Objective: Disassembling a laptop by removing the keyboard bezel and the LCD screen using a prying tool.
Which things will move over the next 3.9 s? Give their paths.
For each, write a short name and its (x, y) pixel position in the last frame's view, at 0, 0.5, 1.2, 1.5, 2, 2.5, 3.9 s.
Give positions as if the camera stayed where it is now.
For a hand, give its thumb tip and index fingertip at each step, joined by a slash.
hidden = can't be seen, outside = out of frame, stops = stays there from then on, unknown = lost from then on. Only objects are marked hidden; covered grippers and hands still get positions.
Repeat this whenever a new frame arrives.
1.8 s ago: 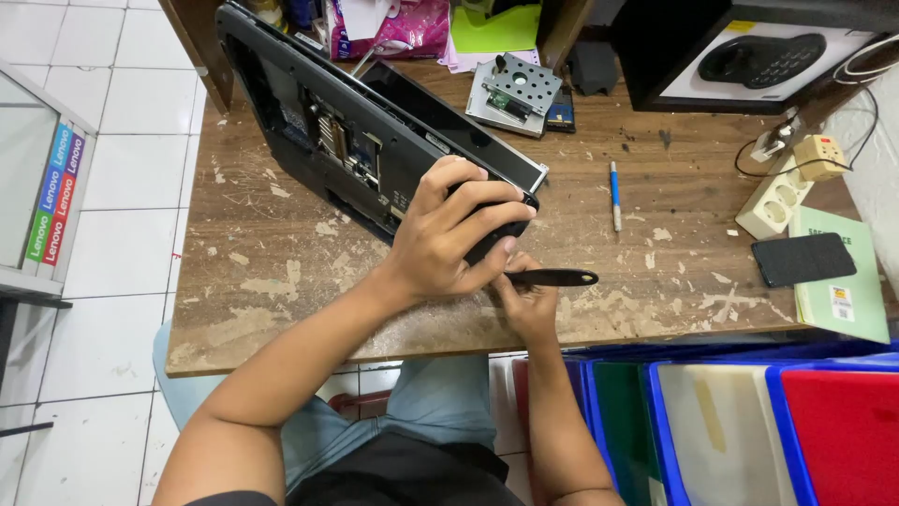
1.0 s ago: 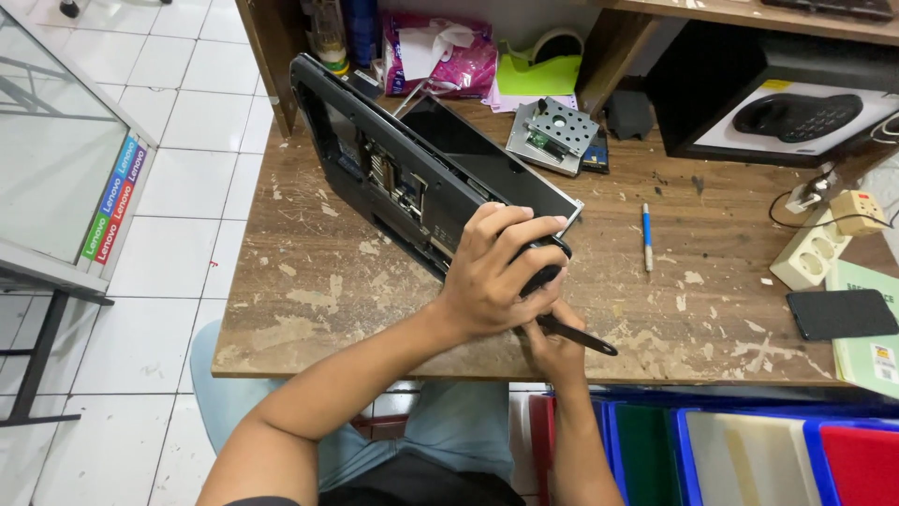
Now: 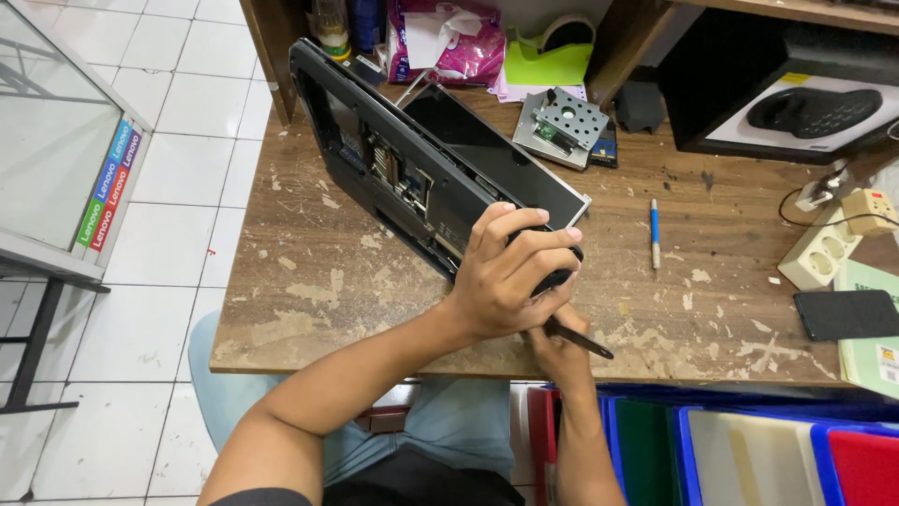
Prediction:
black laptop: (428, 169) (436, 176) (438, 180) (439, 182) stops
black plastic prying tool: (576, 339) (576, 332) (565, 342) (604, 340) (603, 343) (600, 347) (556, 335)
left hand: (576, 266)/(574, 263) (581, 271)/(579, 264) (575, 288)/(573, 279) (575, 292)/(572, 285) (577, 291)/(567, 290) (577, 292)/(569, 289) (574, 287)/(571, 282)
right hand: (526, 315)/(528, 314) (527, 311)/(530, 312) (528, 315)/(531, 320) (548, 322)/(555, 327) (534, 313)/(546, 320) (536, 315)/(544, 327) (518, 331)/(528, 337)

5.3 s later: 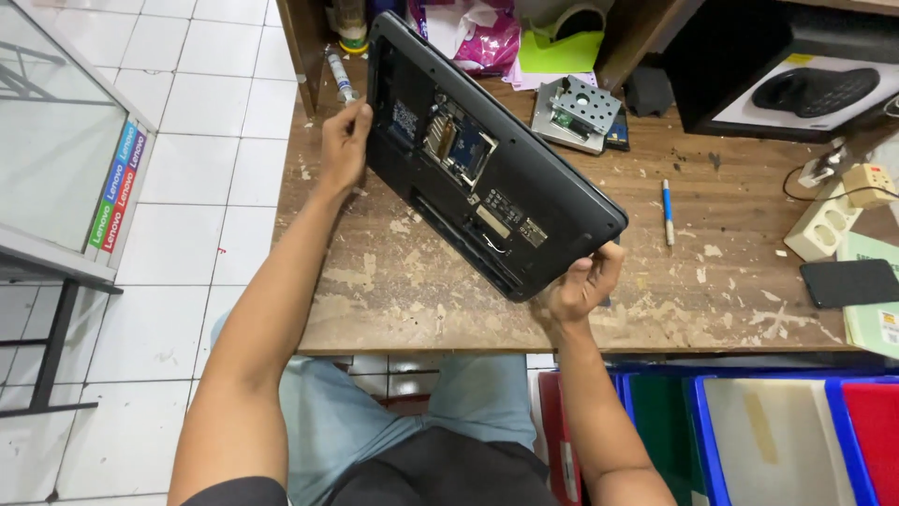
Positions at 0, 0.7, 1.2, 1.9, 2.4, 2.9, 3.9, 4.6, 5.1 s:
black laptop: (480, 166) (492, 108) (474, 93) (470, 104) (477, 112) (481, 123) (477, 126) (473, 123) (495, 130)
left hand: (370, 105)/(383, 95) (329, 88)/(313, 135) (319, 93)/(327, 108) (301, 95)/(290, 144) (305, 97)/(293, 145) (317, 98)/(299, 147) (332, 98)/(300, 143) (329, 100)/(308, 145) (341, 106)/(347, 132)
right hand: (589, 260)/(586, 253) (685, 71)/(677, 98) (679, 35)/(676, 46) (674, 41)/(673, 54) (683, 51)/(679, 38) unknown

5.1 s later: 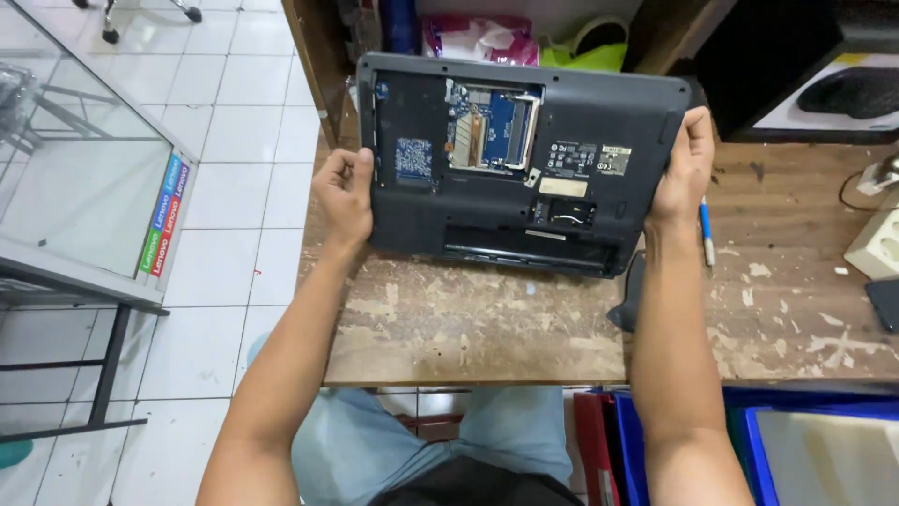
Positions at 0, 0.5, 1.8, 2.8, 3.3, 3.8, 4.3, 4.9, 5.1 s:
black laptop: (517, 162) (518, 195) (508, 251) (496, 213) (494, 216) (497, 222) (479, 228) (448, 199) (452, 185)
left hand: (363, 147)/(370, 170) (354, 166)/(364, 196) (380, 267)/(379, 278) (358, 276)/(374, 287) (356, 276)/(371, 287) (362, 290)/(379, 300) (393, 364)/(396, 362) (454, 339)/(455, 337) (484, 325)/(470, 314)
right hand: (689, 111)/(670, 137) (697, 146)/(676, 166) (678, 180)/(662, 201) (643, 243)/(645, 238) (641, 252)/(640, 254) (655, 219)/(643, 224) (628, 173)/(618, 185) (552, 92)/(544, 103) (537, 69)/(528, 83)

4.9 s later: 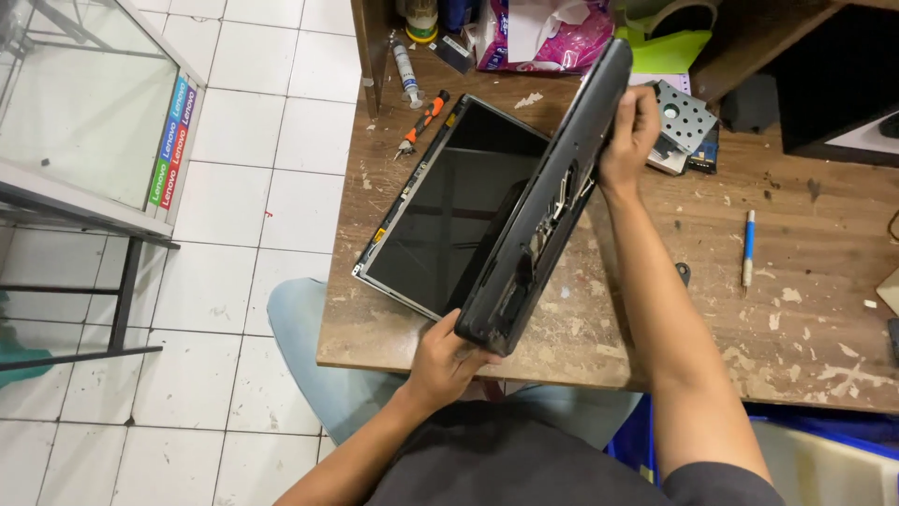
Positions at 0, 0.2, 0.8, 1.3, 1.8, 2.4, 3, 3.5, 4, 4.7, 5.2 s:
black laptop: (508, 211) (513, 195) (537, 194) (542, 186) (540, 187) (529, 196) (529, 191) (533, 190) (544, 185) (562, 177) (567, 180)
black plastic prying tool: (683, 275) (683, 275) (683, 275) (674, 302) (660, 308) (609, 377) (533, 402) (525, 390) (543, 387) (569, 368) (572, 363)
left hand: (497, 350)/(495, 345) (527, 339)/(513, 324) (525, 326)/(513, 238) (549, 311)/(541, 253) (541, 313)/(543, 255) (535, 318)/(541, 256) (537, 312)/(543, 257) (539, 309)/(545, 255) (559, 309)/(561, 255) (568, 295)/(577, 246) (579, 301)/(579, 246)
right hand: (629, 97)/(613, 102) (616, 65)/(601, 76) (657, 133)/(657, 127) (644, 310)/(684, 316) (637, 322)/(658, 319) (552, 335)/(566, 331) (530, 326)/(523, 325) (528, 327)/(528, 326) (538, 332)/(539, 329) (546, 331)/(550, 334) (553, 326)/(555, 337)

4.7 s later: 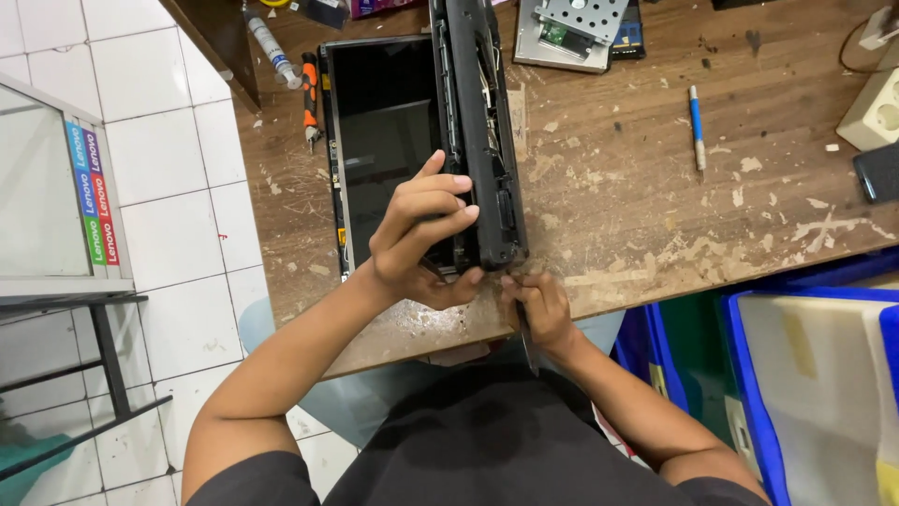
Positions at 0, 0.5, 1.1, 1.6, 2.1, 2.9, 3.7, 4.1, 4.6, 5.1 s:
black laptop: (442, 138) (450, 139) (457, 142) (460, 147) (460, 154) (466, 155) (472, 167) (458, 183) (453, 187) (447, 187)
black plastic prying tool: (525, 330) (525, 325) (528, 319) (534, 319) (556, 308) (533, 317) (530, 337) (502, 355) (495, 364) (508, 363)
left hand: (486, 270)/(480, 213) (502, 271)/(484, 211) (511, 267)/(491, 208) (510, 269)/(494, 207) (509, 273)/(497, 206) (496, 276)/(482, 206) (472, 309)/(458, 234) (424, 325)/(430, 256) (412, 326)/(420, 259) (415, 328)/(420, 260)
right hand: (505, 288)/(510, 289) (510, 282)/(515, 292) (513, 281)/(517, 287) (514, 278)/(519, 285) (521, 273)/(529, 285) (516, 279)/(522, 288) (502, 302)/(511, 311) (488, 326)/(487, 326) (486, 330)/(482, 334) (484, 335)/(483, 341)

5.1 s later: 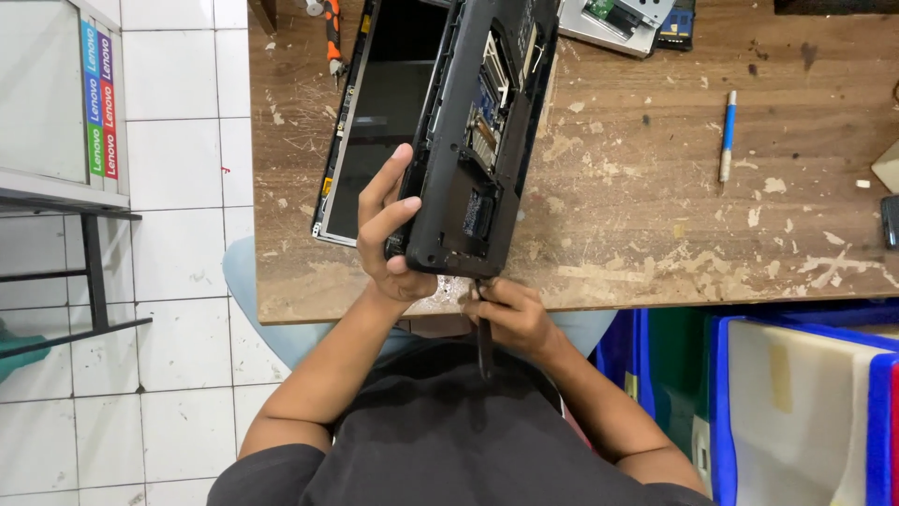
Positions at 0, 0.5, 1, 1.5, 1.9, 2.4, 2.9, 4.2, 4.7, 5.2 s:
black laptop: (452, 132) (443, 132) (431, 135) (456, 129) (459, 126) (492, 161) (450, 164) (453, 156) (474, 150) (463, 140)
black plastic prying tool: (483, 335) (485, 385) (642, 194) (595, 173) stops
left hand: (390, 272)/(410, 205) (376, 277)/(403, 209) (335, 219)/(307, 174) (324, 223)/(314, 216) (315, 223)/(313, 210) (278, 216)/(241, 192) (234, 125)/(193, 103) (265, 51)/(276, 46) unknown
right hand: (465, 302)/(463, 309) (450, 339)/(442, 344) (587, 199)/(640, 152) (587, 11)/outside outside outside (674, 167)/(677, 131) (573, 265)/(613, 235) stops

